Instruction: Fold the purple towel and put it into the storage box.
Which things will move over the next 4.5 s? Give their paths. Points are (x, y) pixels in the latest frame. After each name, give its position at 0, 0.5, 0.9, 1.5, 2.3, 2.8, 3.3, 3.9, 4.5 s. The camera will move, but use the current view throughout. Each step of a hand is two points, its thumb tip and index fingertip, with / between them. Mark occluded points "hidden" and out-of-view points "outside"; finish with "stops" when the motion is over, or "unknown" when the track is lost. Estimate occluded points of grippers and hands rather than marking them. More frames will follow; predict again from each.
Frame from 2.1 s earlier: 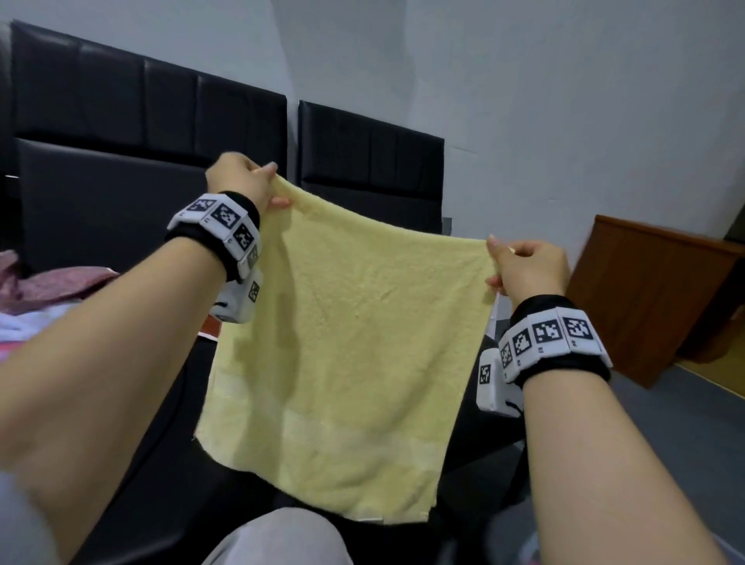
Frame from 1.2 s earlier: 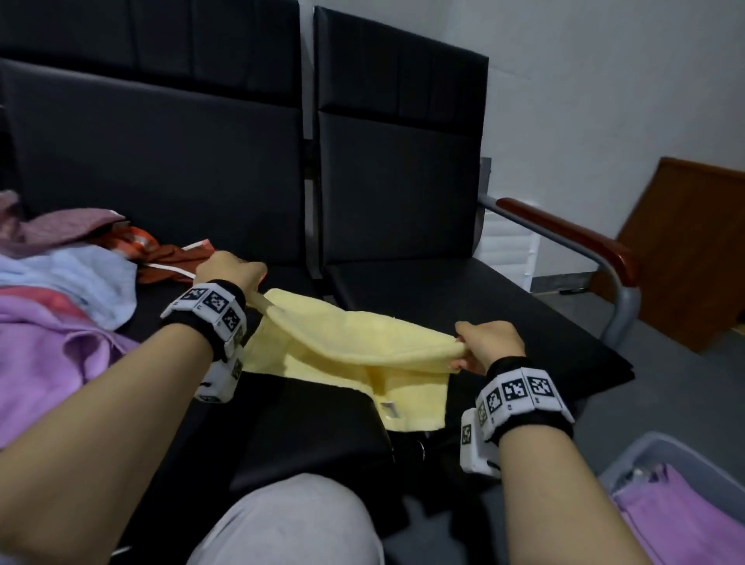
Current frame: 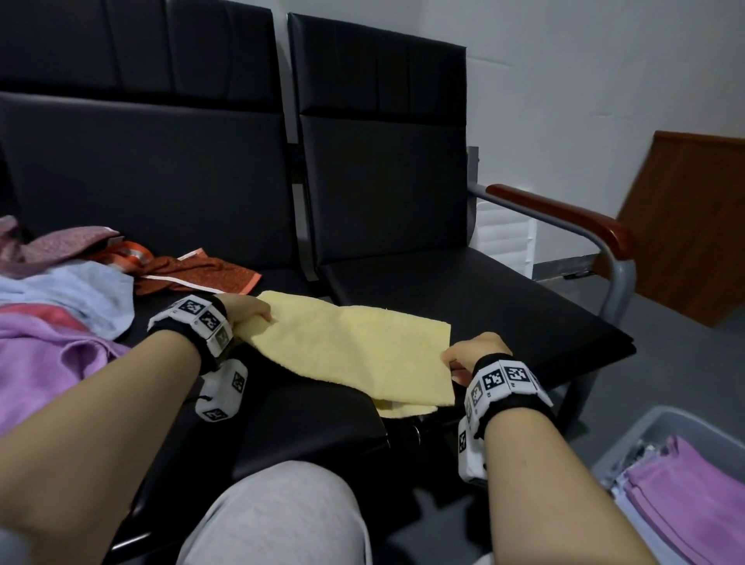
yellow towel: (353, 347) (330, 328) (267, 298) (232, 312) (288, 340) (266, 333) (263, 336) (296, 318) (368, 288)
left hand: (273, 319)/(256, 322) (257, 242)/(267, 256) (192, 225)/(206, 234) (152, 217)/(158, 221) (311, 298)/(307, 313) (239, 299)/(234, 310) (241, 326)/(215, 331) (292, 280)/(286, 281) (365, 248)/(357, 256)
right hand: (445, 366)/(448, 367) (437, 347)/(442, 358) (378, 317)/(379, 331) (313, 323)/(321, 328) (312, 318)/(309, 331) (312, 317)/(320, 323) (318, 325)/(313, 350) (337, 301)/(346, 321) (408, 268)/(386, 294)

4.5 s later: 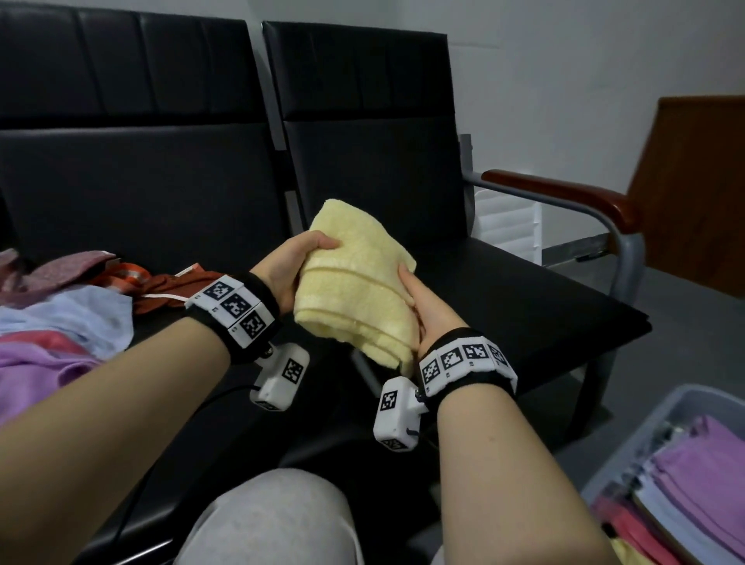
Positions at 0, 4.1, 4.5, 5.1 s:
yellow towel: (355, 285) outside outside hidden

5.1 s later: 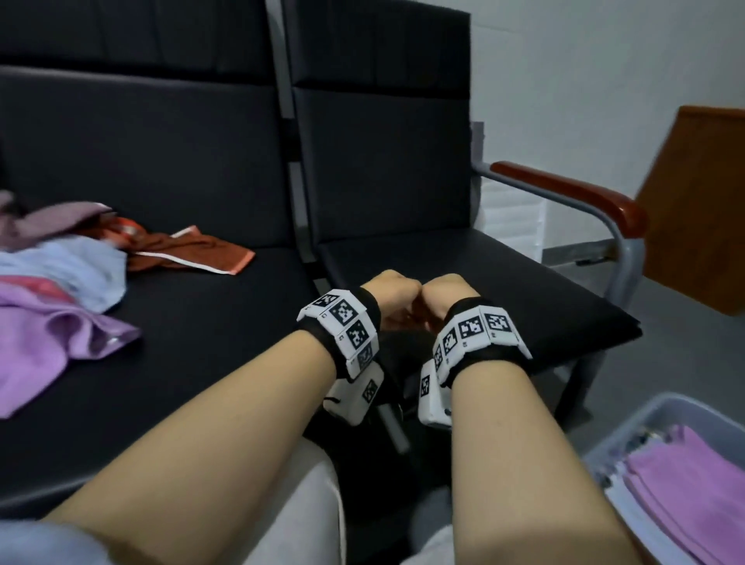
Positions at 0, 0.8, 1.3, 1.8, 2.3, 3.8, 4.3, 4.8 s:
purple towel: (44, 344) (44, 344) (44, 344) outside (80, 310) (164, 284) (167, 305) (179, 295)
left hand: (414, 300)/(422, 308) (176, 257)/(186, 268) unknown
right hand: (416, 298)/(411, 306) (210, 278)/(203, 283) (168, 285)/(165, 299) (143, 314)/(170, 292) (201, 249)/(192, 251) (239, 241)/(231, 255) (345, 233)/(337, 246) (360, 239)/(355, 244)

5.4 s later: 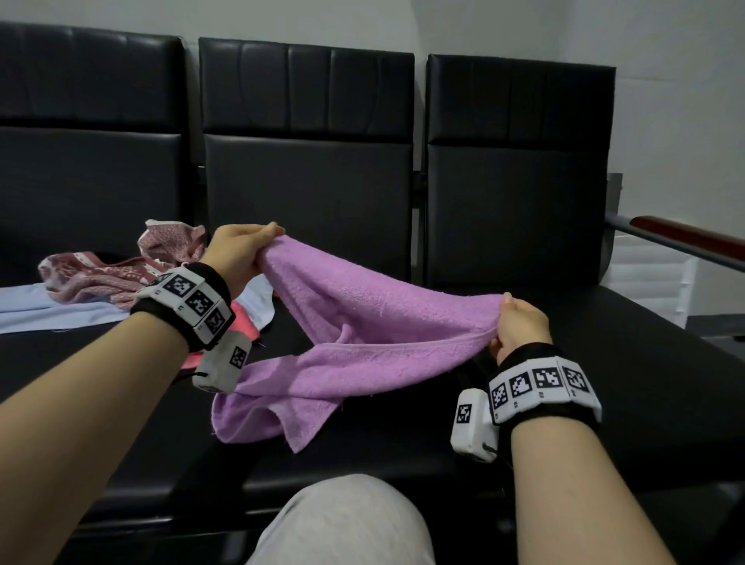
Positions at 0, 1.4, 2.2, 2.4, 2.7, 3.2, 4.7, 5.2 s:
purple towel: (355, 338) (363, 332) (375, 240) (374, 235) (368, 245) (362, 279) (369, 335) (368, 342)
left hand: (277, 226)/(288, 233) (286, 222)/(283, 219) (241, 41)/(232, 36) (223, 33)/(215, 28) (209, 26)/(207, 26) (248, 113)/(250, 115) (287, 344)/(270, 341) (272, 340)/(270, 348)
right hand: (506, 293)/(493, 296) (494, 303)/(490, 304) (560, 142)/(551, 137) (563, 125)/(555, 120) (574, 103)/(569, 110) (526, 153)/(516, 152) (454, 326)/(452, 343) (453, 332)/(456, 351)

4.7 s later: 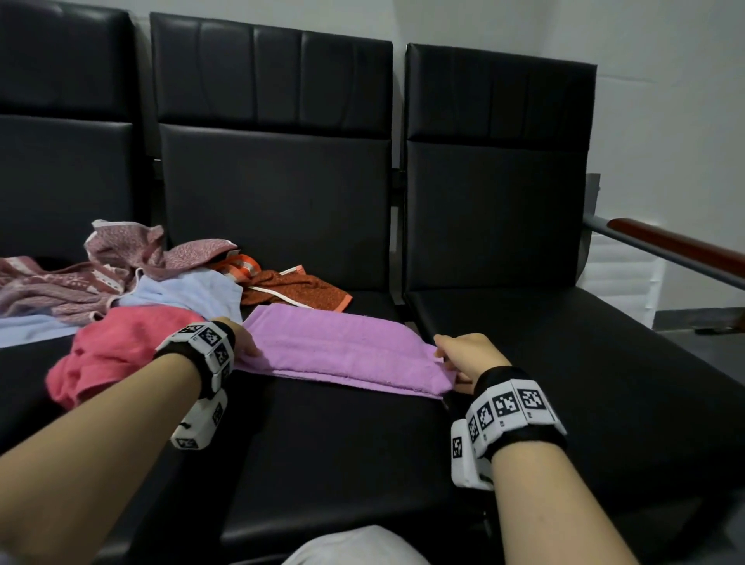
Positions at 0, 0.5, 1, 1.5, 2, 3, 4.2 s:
purple towel: (343, 350) (343, 358) (347, 361) (302, 360) (334, 370) (332, 370) (522, 336)
left hand: (254, 361)/(236, 357) (238, 356)/(235, 366) (259, 324)/(257, 325) (241, 293)/(245, 298) (352, 320)/(351, 317) (304, 356)/(288, 359) (539, 291)/(543, 298)
right hand: (434, 340)/(432, 357) (433, 348)/(436, 366) (418, 342)/(415, 361) (400, 341)/(396, 365) (394, 342)/(383, 364) (382, 353)/(392, 356) (580, 328)/(521, 359)

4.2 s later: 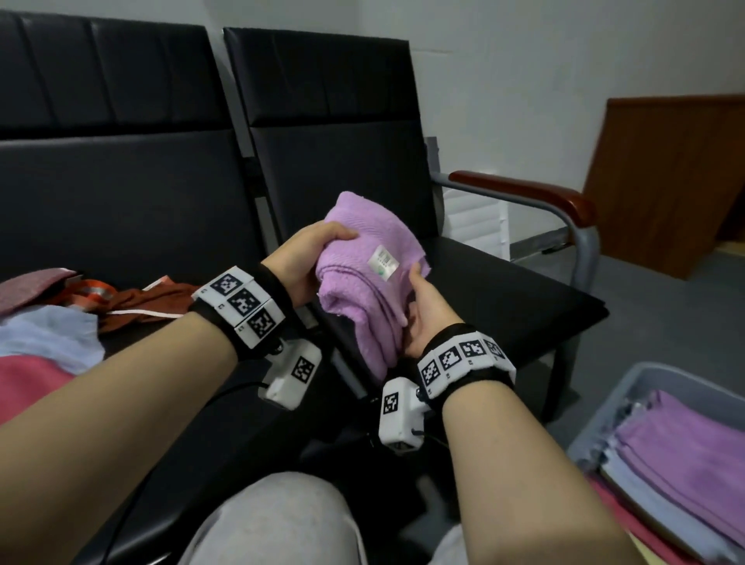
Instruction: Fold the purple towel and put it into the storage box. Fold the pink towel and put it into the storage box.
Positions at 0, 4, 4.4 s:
purple towel: (367, 280) outside outside
left hand: (360, 236)/(369, 242) (663, 453)/(677, 467) (555, 386)/(563, 391)
right hand: (411, 261)/(380, 301) (651, 482)/(659, 461) (567, 392)/(572, 393)

